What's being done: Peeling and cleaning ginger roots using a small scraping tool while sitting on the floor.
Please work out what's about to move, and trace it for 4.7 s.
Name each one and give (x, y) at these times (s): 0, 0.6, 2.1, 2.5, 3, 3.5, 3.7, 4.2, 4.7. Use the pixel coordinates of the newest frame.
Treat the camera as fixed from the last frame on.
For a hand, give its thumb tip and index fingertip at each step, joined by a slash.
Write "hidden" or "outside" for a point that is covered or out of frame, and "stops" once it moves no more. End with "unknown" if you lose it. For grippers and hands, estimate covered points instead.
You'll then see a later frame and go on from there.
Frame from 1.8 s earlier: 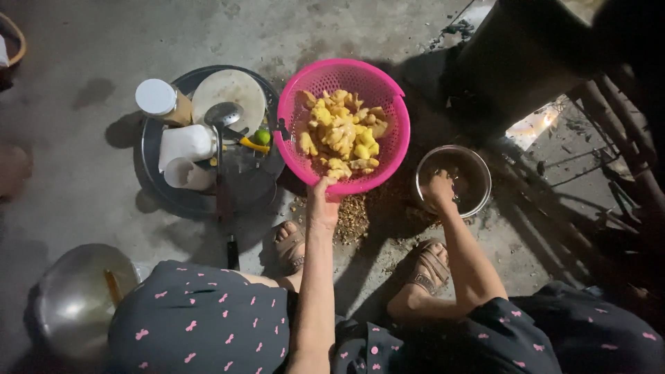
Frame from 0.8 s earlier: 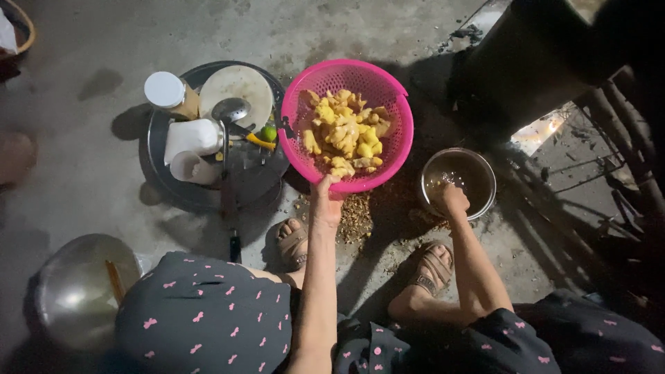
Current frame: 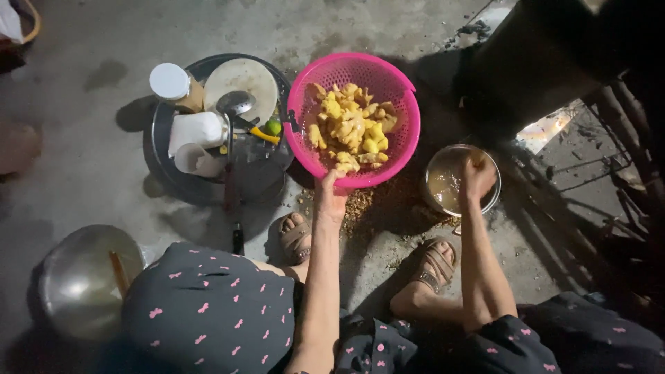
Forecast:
pink plastic colander: (352, 121) (349, 122) (356, 120) (358, 123) (359, 117) (357, 117) (359, 120) (363, 110) (360, 106)
small curved ginger piece: (476, 158) (362, 102) (362, 102) hidden hidden hidden hidden hidden hidden
left hand: (341, 171)/(333, 151) (338, 174)/(329, 154) (343, 170)/(336, 152) (332, 160)/(328, 156) (327, 149)/(318, 141) (329, 144)/(316, 136) (328, 144)/(317, 135) (336, 138)/(304, 125) (328, 125)/(308, 113)
right hand: (470, 162)/(469, 161) (457, 156)/(471, 156) (445, 125)/(430, 133) (388, 167)/(397, 154) (385, 163)/(390, 149) (384, 148)/(395, 140) (386, 150)/(394, 142) (385, 159)/(393, 145) (383, 159)/(388, 141)

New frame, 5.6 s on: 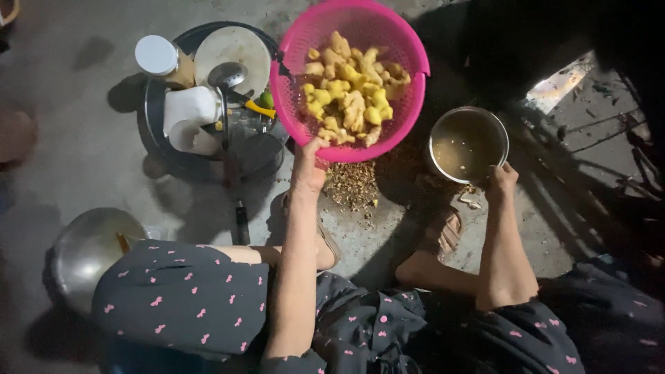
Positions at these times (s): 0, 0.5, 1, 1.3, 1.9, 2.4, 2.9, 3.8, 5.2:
pink plastic colander: (349, 80) (436, 112) (484, 148) (482, 141) (467, 136) stops
small yellow-handled knife: (250, 105) (250, 105) (250, 105) (250, 105) (250, 105) (249, 94) (251, 106) (320, 136) (351, 143)
left hand: (329, 137)/(318, 120) (394, 157)/(387, 143) (438, 175)/(434, 166) (441, 169)/(437, 161) (339, 131)/(347, 125) (278, 103)/(267, 92) (272, 120)/(269, 111) (322, 141)/(323, 143) (389, 101)/(388, 85)
right hand: (488, 162)/(493, 154) (487, 168)/(489, 162) (563, 153)/(538, 158) (576, 159)/(548, 144) (551, 122)/(569, 110) (422, 96)/(418, 77) (412, 101)/(405, 87) (398, 113)/(394, 104) (350, 141)/(354, 136)

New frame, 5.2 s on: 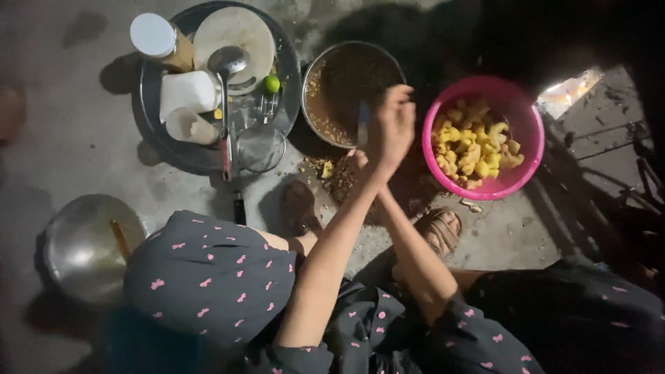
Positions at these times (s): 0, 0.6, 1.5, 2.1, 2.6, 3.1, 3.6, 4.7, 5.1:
small yellow-handled knife: (362, 140) (349, 140) (359, 134) (375, 156) (390, 163) (367, 186) (367, 187) (370, 188) (367, 183)
knobby bright yellow ginger root: hidden (464, 121) (482, 142) (391, 100) (361, 107) (367, 95) (368, 95) (328, 96) (319, 108)
left hand: (405, 101)/(404, 86) (464, 123)/(463, 125) (496, 138)/(495, 129) (383, 137)/(387, 92) (335, 121)/(354, 92) (345, 122)/(359, 77) (346, 129)/(368, 84) (332, 96)/(334, 76) (321, 95)/(322, 93)
right hand: (360, 138)/(364, 132) (352, 126)/(353, 129) (350, 129)/(353, 132) (379, 120)/(376, 102) (413, 140)/(400, 82) (381, 167)/(374, 111) (387, 149)/(377, 111) (390, 143)/(369, 107) (382, 144)/(370, 110)

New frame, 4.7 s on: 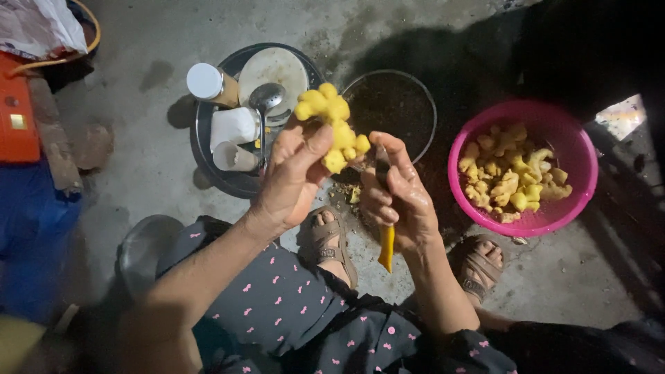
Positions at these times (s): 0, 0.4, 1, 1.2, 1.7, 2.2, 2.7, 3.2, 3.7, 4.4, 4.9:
small yellow-handled knife: (386, 208) (383, 203) (385, 203) (383, 203) (380, 204) (383, 204) (384, 204) (384, 206) (371, 213) (368, 211) (385, 199)
knobby bright yellow ginger root: (334, 127) (333, 136) (331, 143) (334, 147) (334, 149) (332, 146) (338, 147) (338, 145) (331, 137) (340, 139) (460, 155)
left hand: (333, 128)/(342, 108) (330, 126)/(338, 122) (327, 129)/(309, 130) (337, 134)/(311, 138) (346, 142)/(340, 134) (346, 141)/(342, 135) (328, 127)/(340, 141) (329, 129)/(332, 135) (332, 132)/(325, 135) (346, 142)/(334, 142) (461, 159)/(456, 136)
right hand: (395, 167)/(377, 134) (389, 168)/(378, 136) (389, 170)/(378, 121) (385, 175)/(375, 130) (380, 167)/(376, 134) (385, 166)/(378, 134) (382, 164)/(376, 131) (378, 176)/(385, 124) (360, 182)/(366, 139) (362, 179)/(365, 141) (390, 160)/(398, 148)

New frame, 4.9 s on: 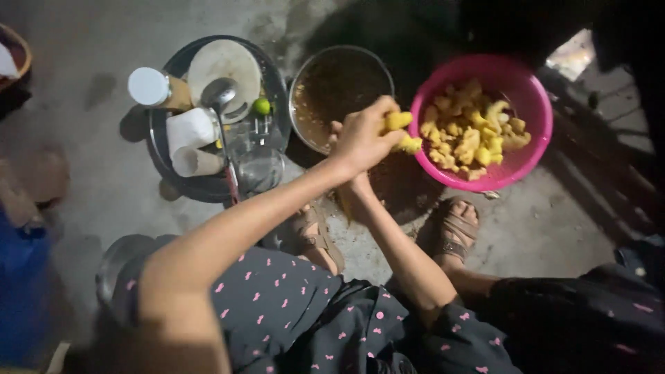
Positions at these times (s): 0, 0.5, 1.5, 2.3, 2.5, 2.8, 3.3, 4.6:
small yellow-handled knife: (343, 187) (353, 163) (357, 185) (345, 183) (349, 182) (343, 188) (338, 188) (322, 214)
knobby bright yellow ginger root: (402, 132) (479, 98) (489, 109) stops
elongated tan ginger root: hidden hidden (435, 119) (294, 157) (295, 156) (294, 159) (291, 163) (278, 161)
left hand: (404, 136)/(395, 114) (483, 102)/(476, 78) (429, 117)/(440, 105) (286, 175)/(295, 139) (283, 174)/(296, 140) (279, 166)/(291, 136) (270, 157)/(298, 142) (276, 180)/(276, 129)
right hand: (341, 147)/(346, 134) (345, 146)/(347, 136) (357, 136)/(358, 127) (341, 164)/(329, 125) (348, 159)/(331, 128) (334, 167)/(326, 129) (334, 166)/(318, 128) (294, 195)/(295, 133)

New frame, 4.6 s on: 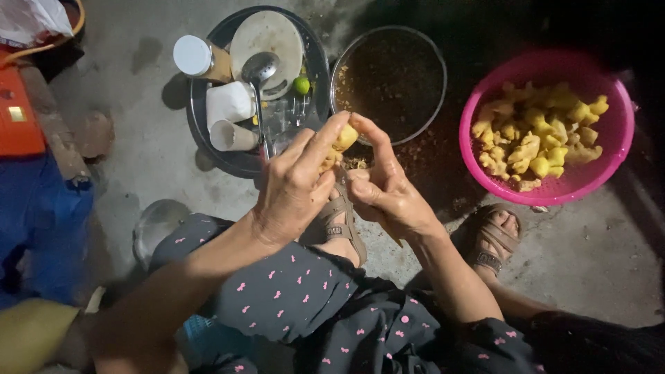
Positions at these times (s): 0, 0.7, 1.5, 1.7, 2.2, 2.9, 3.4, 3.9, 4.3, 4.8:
small yellow-handled knife: (376, 206) (381, 199) (377, 200) (375, 189) (377, 188) (385, 185) (377, 189) (378, 187) (375, 186) (379, 204)
elongated tan ginger root: (337, 143) (333, 150) (336, 146) (335, 146) (335, 145) (347, 129) (347, 133) (348, 132) (346, 131) (346, 123)
left hand: (330, 163)/(342, 109) (330, 161)/(337, 110) (332, 162)/(340, 106) (333, 165)/(342, 113) (337, 162)/(340, 110) (351, 144)/(362, 114) (351, 148)/(363, 117) (350, 145)/(361, 114) (345, 142)/(361, 111) (352, 140)/(360, 108)
right hand: (350, 182)/(357, 115) (361, 168)/(354, 134) (349, 186)/(357, 120) (347, 173)/(349, 123) (361, 172)/(357, 132) (388, 156)/(387, 106) (371, 165)/(371, 119) (371, 166)/(371, 124) (367, 159)/(368, 123) (382, 155)/(366, 116)

